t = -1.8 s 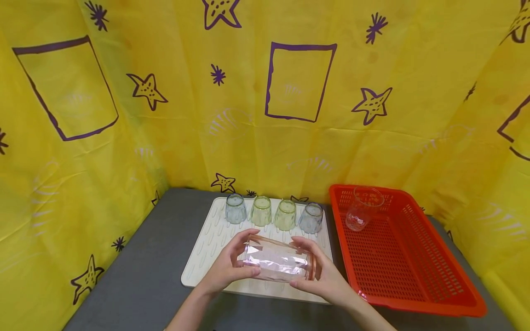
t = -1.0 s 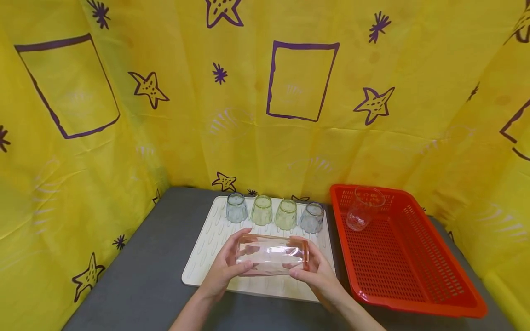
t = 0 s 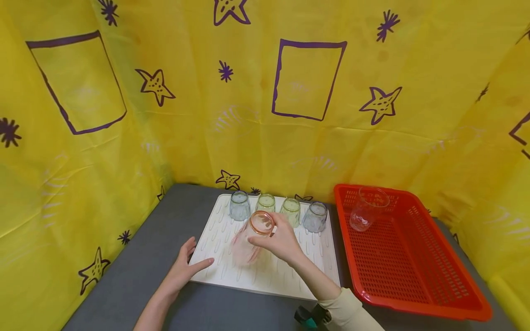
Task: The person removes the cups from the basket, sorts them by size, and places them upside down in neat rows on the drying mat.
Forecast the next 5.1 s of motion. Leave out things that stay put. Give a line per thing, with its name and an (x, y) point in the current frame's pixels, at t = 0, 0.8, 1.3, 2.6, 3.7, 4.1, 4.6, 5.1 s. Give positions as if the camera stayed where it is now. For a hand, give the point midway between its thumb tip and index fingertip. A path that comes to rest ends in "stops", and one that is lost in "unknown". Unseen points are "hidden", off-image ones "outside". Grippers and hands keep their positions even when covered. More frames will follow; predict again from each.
tall pink glass: (253, 239) (235, 236) stops
right hand: (251, 228) (227, 226) (229, 226) (326, 198) (386, 202) (376, 209) (370, 207) (370, 206)

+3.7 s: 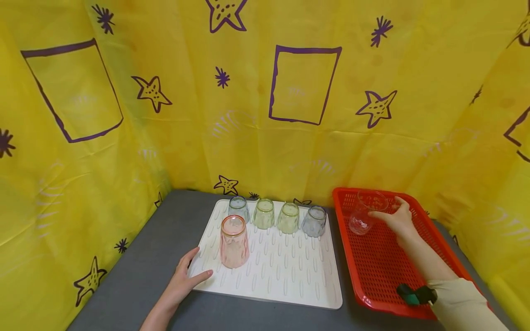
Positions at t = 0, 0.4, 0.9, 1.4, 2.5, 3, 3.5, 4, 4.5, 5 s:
tall clear glass: (367, 213) (367, 213) (366, 212) (365, 213) (372, 207) (364, 210) (345, 222) (328, 232) (314, 241) (299, 253)
right hand: (384, 205) (375, 212) (369, 210) (369, 210) (375, 203) (365, 203) (345, 216) (326, 227) (311, 237) (295, 251)

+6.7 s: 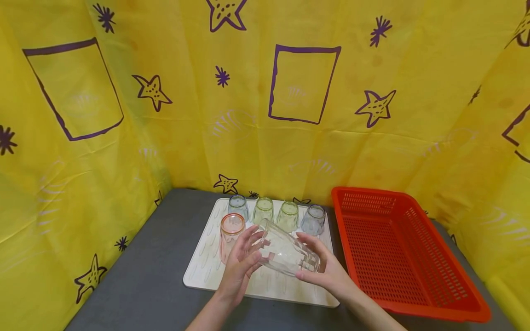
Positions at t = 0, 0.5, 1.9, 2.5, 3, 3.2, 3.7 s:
left hand: (256, 241) (256, 243) (258, 254) (250, 254) (205, 250) (200, 249) (199, 258)
right hand: (294, 255) (293, 256) (296, 254) (294, 255) (299, 243) (294, 240) (279, 237)

